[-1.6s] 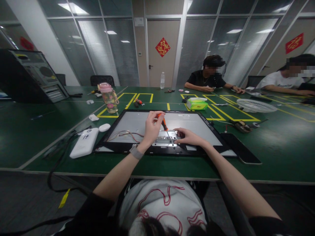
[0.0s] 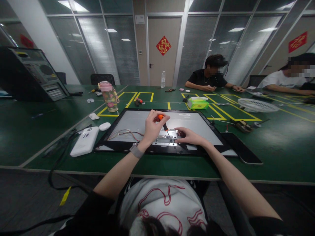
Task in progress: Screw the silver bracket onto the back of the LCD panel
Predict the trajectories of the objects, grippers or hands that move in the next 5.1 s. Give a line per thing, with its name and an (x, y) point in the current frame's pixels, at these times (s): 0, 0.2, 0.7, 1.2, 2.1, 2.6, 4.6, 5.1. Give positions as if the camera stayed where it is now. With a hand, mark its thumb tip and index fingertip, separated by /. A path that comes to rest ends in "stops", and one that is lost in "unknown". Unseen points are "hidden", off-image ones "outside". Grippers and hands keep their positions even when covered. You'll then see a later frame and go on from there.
orange and black screwdriver: (165, 127) (164, 126) (165, 125) (166, 125) (152, 121) (155, 123) (151, 123) (151, 122)
left hand: (168, 117)/(166, 118) (166, 116)/(164, 120) (167, 116)/(166, 116) (165, 115)/(167, 112) (155, 113)/(152, 107) (159, 116)/(156, 110) (148, 108)/(155, 111) (148, 107)/(153, 111)
right hand: (175, 141)/(173, 131) (175, 141)/(173, 131) (175, 142)/(173, 131) (175, 142)/(172, 131) (175, 142)/(173, 131) (175, 141)/(173, 131) (238, 153)/(239, 140) (239, 155)/(236, 140)

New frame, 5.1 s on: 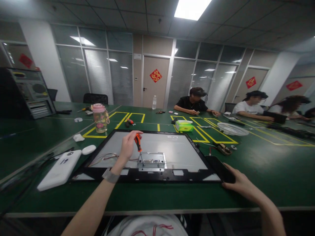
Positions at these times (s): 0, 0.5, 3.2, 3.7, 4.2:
left hand: (137, 131)/(142, 135) (136, 131)/(141, 135) (141, 135)/(145, 134) stops
right hand: (224, 181)/(220, 164) (223, 174)/(228, 165) unknown

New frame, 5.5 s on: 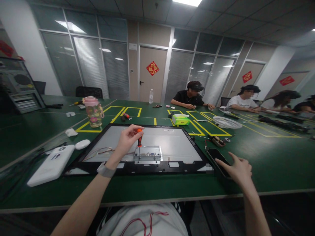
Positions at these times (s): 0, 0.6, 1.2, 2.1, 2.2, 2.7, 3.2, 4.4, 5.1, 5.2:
left hand: (143, 133)/(143, 130) (138, 129)/(143, 127) (138, 128)/(142, 126) (137, 128)/(142, 126) (140, 130)/(142, 127) (142, 131)/(142, 129) (140, 130)/(142, 128) stops
right hand: (215, 157)/(226, 153) (159, 160)/(156, 147) stops

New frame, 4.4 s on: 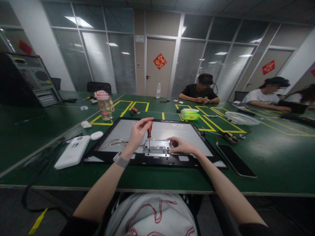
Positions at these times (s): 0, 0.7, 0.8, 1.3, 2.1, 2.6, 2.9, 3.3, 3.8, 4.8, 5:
orange and black screwdriver: (149, 134) (149, 134) (149, 134) (148, 133) (149, 135) (148, 134) (149, 133) (157, 135) (158, 136) (167, 134) (165, 134)
left hand: (151, 123)/(153, 120) (147, 121)/(152, 119) (149, 122)/(152, 119) (149, 122)/(151, 118) (150, 122)/(153, 122) (149, 122)/(153, 117) (153, 128)/(154, 118) (157, 127)/(155, 120) (160, 131)/(159, 124) (170, 124)/(175, 122) (167, 125)/(170, 122)

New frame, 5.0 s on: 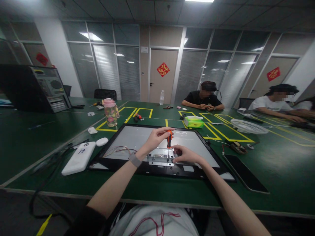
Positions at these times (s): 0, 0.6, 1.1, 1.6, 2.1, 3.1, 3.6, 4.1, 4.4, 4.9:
left hand: (171, 133)/(174, 130) (168, 132)/(171, 131) (165, 130)/(169, 131) (165, 132)/(170, 131) (167, 133)/(171, 130) (168, 133)/(172, 131) (166, 132)/(171, 129) (167, 132)/(171, 130) (169, 134)/(171, 131) (169, 135)/(173, 131)

